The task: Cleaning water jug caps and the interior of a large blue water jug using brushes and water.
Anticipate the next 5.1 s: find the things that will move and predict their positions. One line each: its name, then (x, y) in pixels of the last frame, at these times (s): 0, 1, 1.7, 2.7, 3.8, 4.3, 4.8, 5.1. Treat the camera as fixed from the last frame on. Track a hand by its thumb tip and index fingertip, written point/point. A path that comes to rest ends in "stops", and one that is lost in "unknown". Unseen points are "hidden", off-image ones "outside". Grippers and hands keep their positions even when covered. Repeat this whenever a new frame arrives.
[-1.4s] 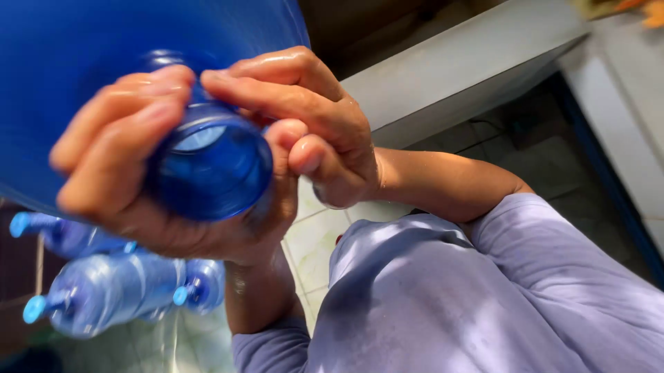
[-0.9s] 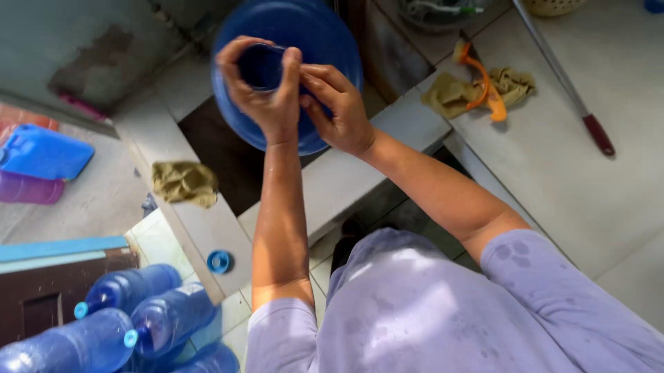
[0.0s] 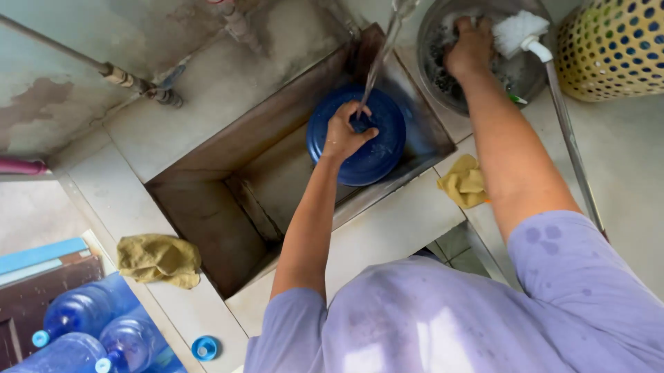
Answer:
large blue water jug: (357, 135) (307, 167) (309, 148) (301, 159) (314, 166) (306, 169) (297, 176) (312, 163)
steel wool scourer: (448, 64) (310, 120) (265, 132) (288, 109) (280, 135) (318, 133) (358, 132) (383, 131)
left hand: (373, 132)/(364, 114) (292, 152)/(277, 151) (270, 139)/(264, 147) (300, 152)/(282, 145) (263, 171)/(251, 176) (254, 181)/(248, 182) (231, 192)/(223, 189) (258, 166)/(248, 169)
right hand: (450, 51)/(457, 23) (310, 145)/(295, 129) (273, 133)/(267, 129) (302, 139)/(296, 137) (289, 140)/(281, 133) (310, 128)/(315, 127) (336, 123)/(336, 121) (386, 102)/(385, 94)

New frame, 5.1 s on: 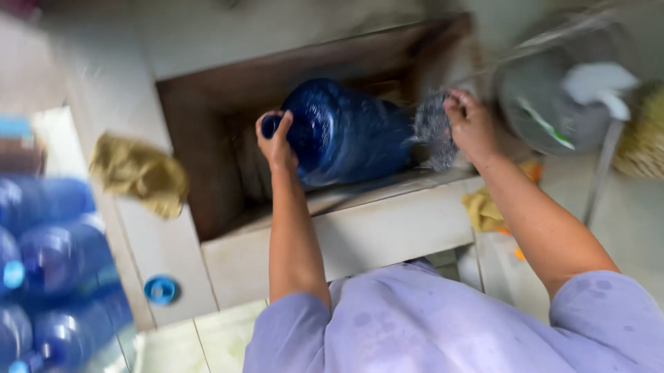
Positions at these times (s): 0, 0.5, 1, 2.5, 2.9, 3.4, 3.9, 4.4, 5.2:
large blue water jug: (342, 135) (384, 135) (380, 130) (246, 123) (318, 146) (354, 146) (286, 166) (283, 153) (306, 144)
steel wool scourer: (436, 130) (523, 79) (525, 89) (367, 37) (458, 107) (428, 87) (398, 68) (362, 45) (309, 99)
left hand: (289, 115)/(275, 114) (367, 116)/(351, 109) (358, 106)/(339, 100) (17, 279)/(34, 221) (164, 158)/(189, 126) (234, 137)/(246, 108) (165, 198)/(163, 152) (108, 194)/(130, 186) (232, 123)/(221, 127)
right hand: (450, 102)/(450, 94) (517, 76)/(540, 45) (541, 77)/(552, 73) (338, 43)/(345, 17) (448, 95)/(453, 92) (405, 79)/(405, 74) (358, 87)/(350, 98) (385, 58)/(364, 53) (300, 113)/(298, 95)

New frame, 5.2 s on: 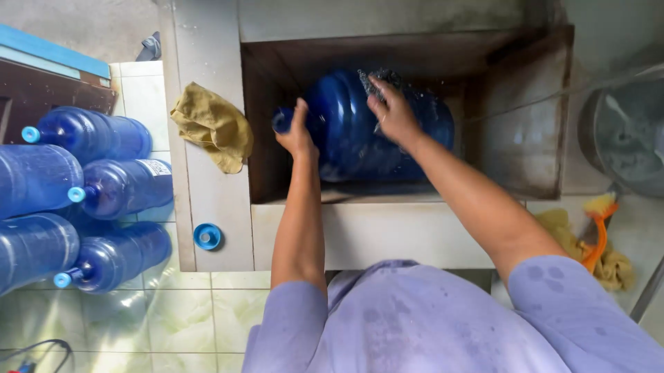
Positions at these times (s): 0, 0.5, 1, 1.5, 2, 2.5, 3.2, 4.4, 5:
large blue water jug: (368, 130) (398, 117) (407, 118) (373, 129) (366, 134) (380, 132) (380, 140) (392, 131) (384, 125)
steel wool scourer: (382, 85) (410, 62) (419, 74) hidden hidden hidden (447, 96) (358, 74) (385, 70)
left hand: (305, 95)/(292, 97) (379, 102)/(361, 92) (383, 101)/(366, 93) (314, 99)/(303, 98) (298, 101)/(292, 99) (314, 109)/(309, 112) (303, 119)/(295, 123) (322, 103)/(323, 106) (339, 100)/(329, 96)
right hand: (371, 98)/(371, 80) (408, 68)/(402, 64) (413, 76)/(407, 74) (432, 93)/(433, 91) (425, 94)/(423, 89) (439, 107)/(435, 100) (432, 112)/(429, 103) (348, 104)/(347, 103) (380, 80)/(378, 83)

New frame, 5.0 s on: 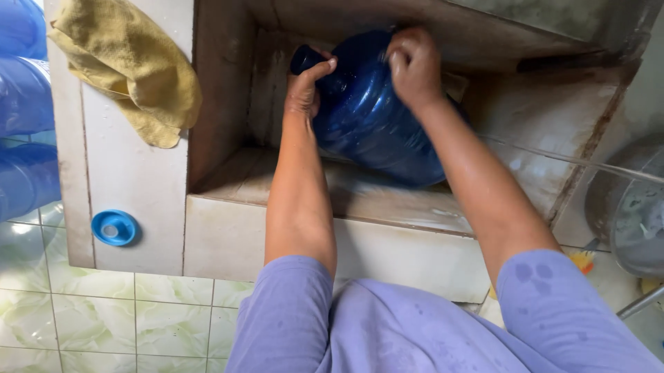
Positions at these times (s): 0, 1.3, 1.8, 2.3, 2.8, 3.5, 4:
large blue water jug: (379, 112) (368, 115) (365, 127) (383, 102) (414, 100) (421, 119) (440, 156)
steel wool scourer: (403, 44) (432, 85) hidden hidden hidden (468, 127) hidden
left hand: (332, 65)/(320, 55) (273, 62)/(274, 60) (257, 76)/(261, 76) (322, 53)/(312, 46) (389, 58)/(368, 43) (421, 99)/(402, 79) (499, 189)/(521, 154)
right hand: (392, 56)/(389, 59) (438, 84)/(433, 81) (441, 101)/(426, 105) (437, 69)/(431, 60) (463, 59)/(450, 57) (475, 122)/(469, 119) (444, 112)/(437, 111)

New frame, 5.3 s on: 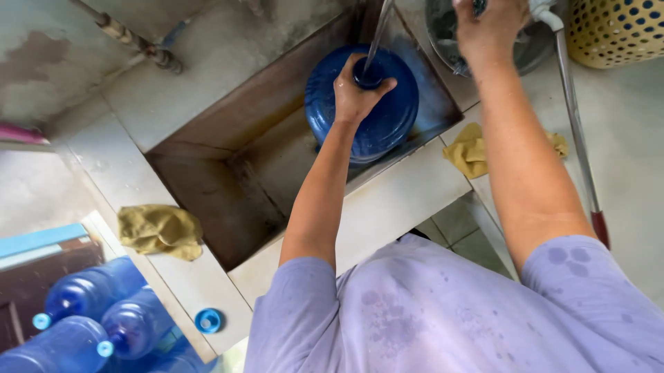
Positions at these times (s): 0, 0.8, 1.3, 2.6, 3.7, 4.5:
large blue water jug: (361, 104) (357, 111) (349, 112) (269, 170) (265, 166) (269, 164)
long bottle brush with red grip: (577, 119) (577, 119) (624, 132) (385, 161) (321, 142) (327, 142)
left hand: (391, 83)/(367, 63) (398, 75)/(377, 56) (384, 81)/(361, 63) (337, 153)/(330, 137) (329, 158)/(325, 141) (332, 158)/(331, 138)

